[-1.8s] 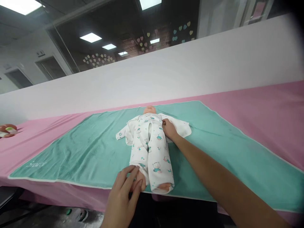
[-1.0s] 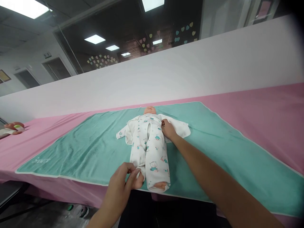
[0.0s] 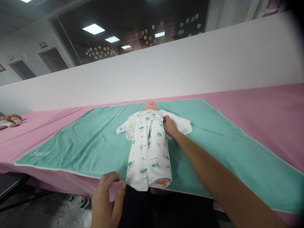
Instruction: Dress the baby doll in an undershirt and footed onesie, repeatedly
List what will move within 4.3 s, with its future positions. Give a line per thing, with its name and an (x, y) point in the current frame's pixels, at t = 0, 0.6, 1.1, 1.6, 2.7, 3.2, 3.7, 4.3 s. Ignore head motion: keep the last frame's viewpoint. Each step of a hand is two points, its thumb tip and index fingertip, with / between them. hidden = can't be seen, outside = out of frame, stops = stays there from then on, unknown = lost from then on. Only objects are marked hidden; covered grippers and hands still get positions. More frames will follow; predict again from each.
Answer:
white printed baby pants: (150, 149) (149, 149) (148, 151) (150, 150) (149, 151) (150, 152) (150, 150) (147, 156)
left hand: (120, 185)/(120, 177) (126, 177)/(128, 176) (112, 192)/(115, 189) (138, 184)/(137, 187) (179, 208)/(171, 182) unknown
right hand: (164, 122)/(162, 120) (163, 122)/(162, 120) (163, 122)/(162, 120) (163, 122)/(162, 120) (163, 122)/(162, 120) (163, 122)/(162, 120) (167, 118)/(164, 117) (172, 113)/(177, 118)

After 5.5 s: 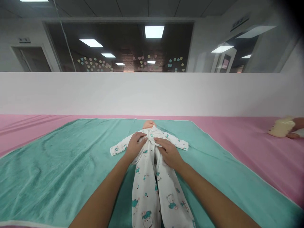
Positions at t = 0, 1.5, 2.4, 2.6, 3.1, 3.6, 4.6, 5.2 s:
right hand: (160, 147)/(153, 141) (153, 131)/(155, 134) (154, 128)/(153, 130) (155, 128)/(154, 130) (154, 130)/(153, 130) (153, 130)/(150, 130) stops

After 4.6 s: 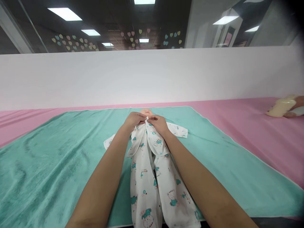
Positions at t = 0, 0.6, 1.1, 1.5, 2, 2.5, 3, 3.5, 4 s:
left hand: (148, 119)/(147, 118) (146, 120)/(147, 118) (147, 119)/(146, 116) (147, 120)/(147, 117) (148, 118)/(147, 118) (144, 130)/(145, 131) (146, 126)/(145, 129) (147, 127)/(146, 129) (148, 128)/(147, 127)
right hand: (148, 120)/(148, 119) (148, 121)/(148, 120) (148, 120)/(149, 119) (148, 118)/(148, 119) (150, 119)/(148, 120) (146, 130)/(151, 130) (148, 127)/(149, 131) stops

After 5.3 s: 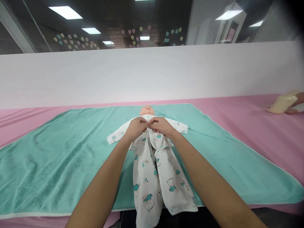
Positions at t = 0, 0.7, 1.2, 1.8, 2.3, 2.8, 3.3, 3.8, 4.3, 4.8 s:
white printed baby shirt: (149, 130) (149, 130) (150, 130) (150, 130) (149, 128) (151, 128) (155, 127) (150, 128) stops
left hand: (150, 123)/(147, 125) (147, 123)/(147, 121) (144, 124)/(147, 122) (147, 123)/(145, 122) (146, 136)/(146, 136) (142, 129)/(142, 132) (152, 128)/(150, 132) (151, 131)/(150, 134) (153, 132)/(150, 135) (149, 136)/(151, 134)
right hand: (148, 127)/(149, 126) (148, 127)/(149, 125) (149, 127)/(148, 126) (149, 124)/(150, 127) (150, 138)/(155, 137) (154, 135)/(155, 136) (157, 128)/(157, 132) (154, 130)/(154, 136) (152, 134)/(152, 137) (151, 137)/(156, 133)

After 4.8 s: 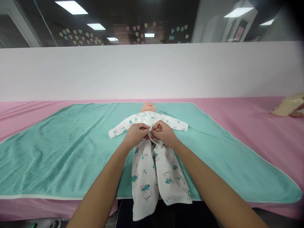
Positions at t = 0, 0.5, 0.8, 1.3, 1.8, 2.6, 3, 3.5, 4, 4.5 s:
baby doll: (150, 127) (150, 127) (150, 127) (150, 127) (150, 127) (150, 127) (150, 127) (150, 127) (152, 131) (150, 115)
white printed baby shirt: (150, 124) (150, 124) (150, 124) (150, 125) (150, 126) (152, 126) (151, 126) (151, 124) (151, 124) (149, 110)
white printed baby pants: (155, 170) (155, 170) (155, 170) (155, 170) (155, 170) (155, 170) (155, 170) (155, 170) (154, 163) (150, 134)
left hand: (149, 131)/(151, 130) (149, 129)/(150, 130) (150, 129)/(150, 130) (139, 125)/(140, 123) (115, 128)/(114, 129) (107, 129)/(108, 125) (126, 126)/(125, 119) (121, 142)/(119, 135) (137, 199)/(153, 184) (141, 153)/(147, 148)
right hand: (151, 132)/(156, 129) (151, 130)/(156, 129) (150, 131)/(153, 130) (159, 125)/(158, 124) (185, 124)/(190, 129) (190, 118)/(192, 121) (174, 124)/(172, 116) (183, 137)/(183, 126) (180, 198)/(163, 191) (163, 150)/(159, 147)

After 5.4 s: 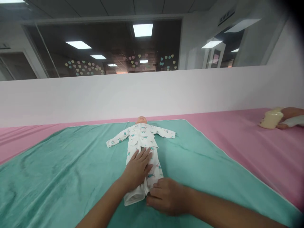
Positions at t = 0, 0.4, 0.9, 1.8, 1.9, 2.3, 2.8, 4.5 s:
left hand: (151, 164)/(154, 152) (135, 149)/(137, 144) (129, 148)/(130, 148) (129, 151)/(133, 145) (131, 150)/(134, 144) (137, 148)/(139, 149) (131, 149)/(132, 147) (63, 171)/(61, 171)
right hand: (152, 200)/(152, 200) (158, 161)/(154, 156) (157, 146)/(158, 150) (155, 147)/(153, 146) (154, 147)/(152, 147) (152, 147)/(150, 148) (153, 148)/(158, 155) (204, 145)/(206, 140)

